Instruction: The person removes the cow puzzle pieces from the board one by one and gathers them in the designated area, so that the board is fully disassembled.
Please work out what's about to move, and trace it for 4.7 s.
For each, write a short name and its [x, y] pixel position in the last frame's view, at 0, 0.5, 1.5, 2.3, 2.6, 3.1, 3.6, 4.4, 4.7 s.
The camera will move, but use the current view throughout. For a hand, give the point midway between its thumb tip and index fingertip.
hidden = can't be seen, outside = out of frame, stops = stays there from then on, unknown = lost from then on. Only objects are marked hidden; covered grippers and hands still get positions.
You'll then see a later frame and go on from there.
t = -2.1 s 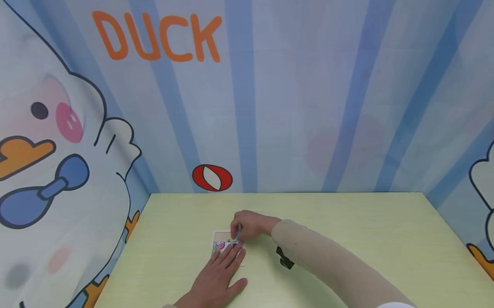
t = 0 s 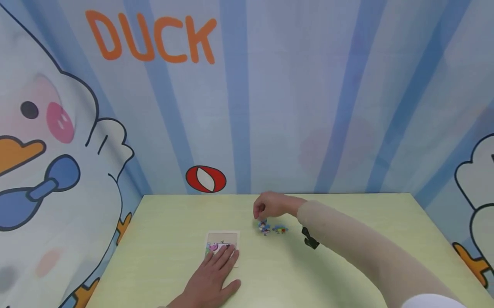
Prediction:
blue sky corner puzzle piece: [262, 225] [283, 225] [296, 229] stops
right hand: [257, 213] [277, 214] [288, 219] [291, 224] [291, 225] [290, 225] [289, 225] [274, 218] [258, 217]

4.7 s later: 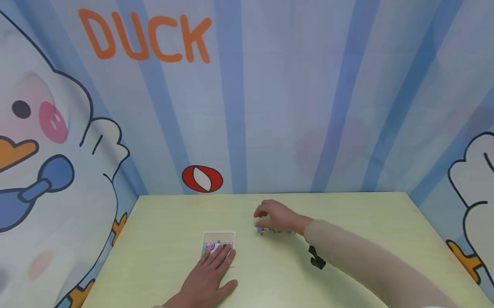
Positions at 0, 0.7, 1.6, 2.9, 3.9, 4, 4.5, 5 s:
pink cow snout puzzle piece: [208, 247] [208, 247] [208, 247] [209, 247] [208, 246] [208, 245] [212, 235] [230, 230]
right hand: [255, 217] [226, 221] [215, 233] [210, 238] [208, 237] [208, 237] [212, 225] [228, 220]

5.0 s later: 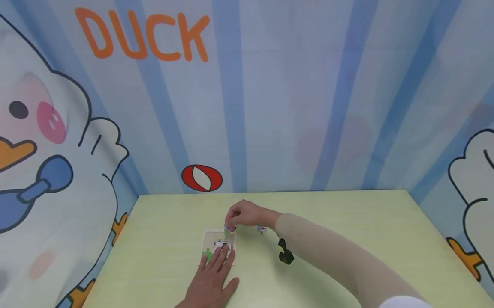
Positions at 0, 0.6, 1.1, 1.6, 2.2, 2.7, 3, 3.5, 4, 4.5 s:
pink cow snout puzzle piece: [230, 229] [253, 234] [260, 239] stops
right hand: [227, 219] [248, 225] [256, 229] [260, 230] [264, 236] [263, 234] [263, 233] [261, 231] [240, 227] [226, 228]

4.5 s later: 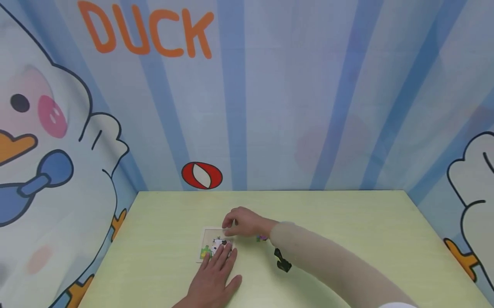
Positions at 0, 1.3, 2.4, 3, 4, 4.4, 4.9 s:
white spotted cow body puzzle piece: [218, 244] [218, 245] [217, 245] [217, 245] [217, 245] [219, 238] [232, 228]
right hand: [226, 226] [220, 231] [220, 231] [220, 231] [219, 230] [221, 221] [232, 214]

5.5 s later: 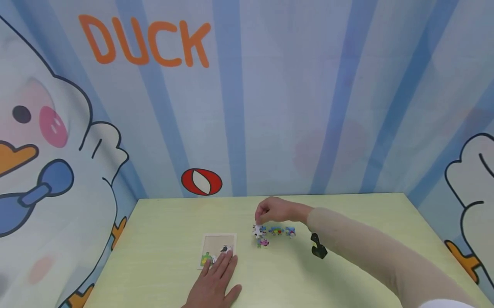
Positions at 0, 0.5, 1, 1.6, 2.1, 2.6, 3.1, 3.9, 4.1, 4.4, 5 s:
white spotted cow body puzzle piece: [258, 231] [272, 236] [276, 241] [277, 243] [277, 244] [277, 244] [276, 243] [276, 245] [276, 245] hidden hidden
right hand: [256, 217] [269, 222] [273, 228] [273, 229] [274, 230] [276, 236] [275, 234] [236, 230] [232, 231] [227, 235] [227, 237]

